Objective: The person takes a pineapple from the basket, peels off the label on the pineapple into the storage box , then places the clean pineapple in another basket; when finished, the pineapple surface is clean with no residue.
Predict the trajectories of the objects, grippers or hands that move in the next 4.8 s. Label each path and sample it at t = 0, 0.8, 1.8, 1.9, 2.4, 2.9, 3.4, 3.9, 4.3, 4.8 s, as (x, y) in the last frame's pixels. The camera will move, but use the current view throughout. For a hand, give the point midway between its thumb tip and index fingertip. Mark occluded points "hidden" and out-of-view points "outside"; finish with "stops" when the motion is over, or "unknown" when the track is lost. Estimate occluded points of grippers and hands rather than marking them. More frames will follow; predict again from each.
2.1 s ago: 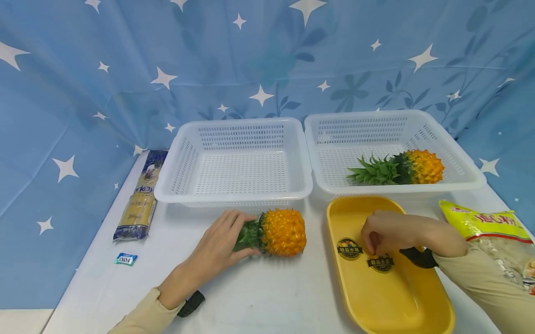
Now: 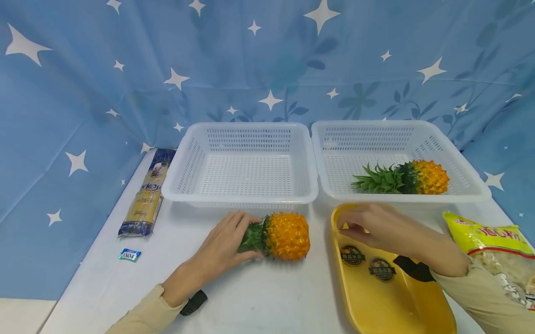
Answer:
pineapple with green crown: (278, 237) (278, 242) (278, 241) (278, 241) (281, 246) (312, 240) (379, 197) (391, 161) (396, 137) (393, 132)
left hand: (266, 242) (266, 250) (265, 246) (265, 246) (266, 250) (271, 242) (282, 224) (339, 221) (352, 200) (346, 180)
right hand: (347, 238) (290, 242) (288, 243) (287, 243) (290, 247) (326, 242) (401, 204) (413, 168) (418, 146) (413, 136)

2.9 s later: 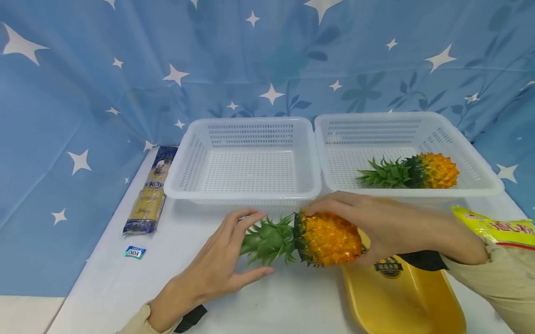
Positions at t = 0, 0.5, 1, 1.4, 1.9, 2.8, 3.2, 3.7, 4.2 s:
pineapple with green crown: (314, 238) (384, 193) (396, 156) (402, 130) (399, 125) (395, 132) (392, 135) (393, 140) (393, 143)
left hand: (273, 240) (283, 222) (342, 218) (356, 197) (350, 176) (347, 171) stops
right hand: (328, 240) (406, 201) (419, 162) (425, 140) (420, 129) (414, 131) (410, 134) (415, 136) (413, 139)

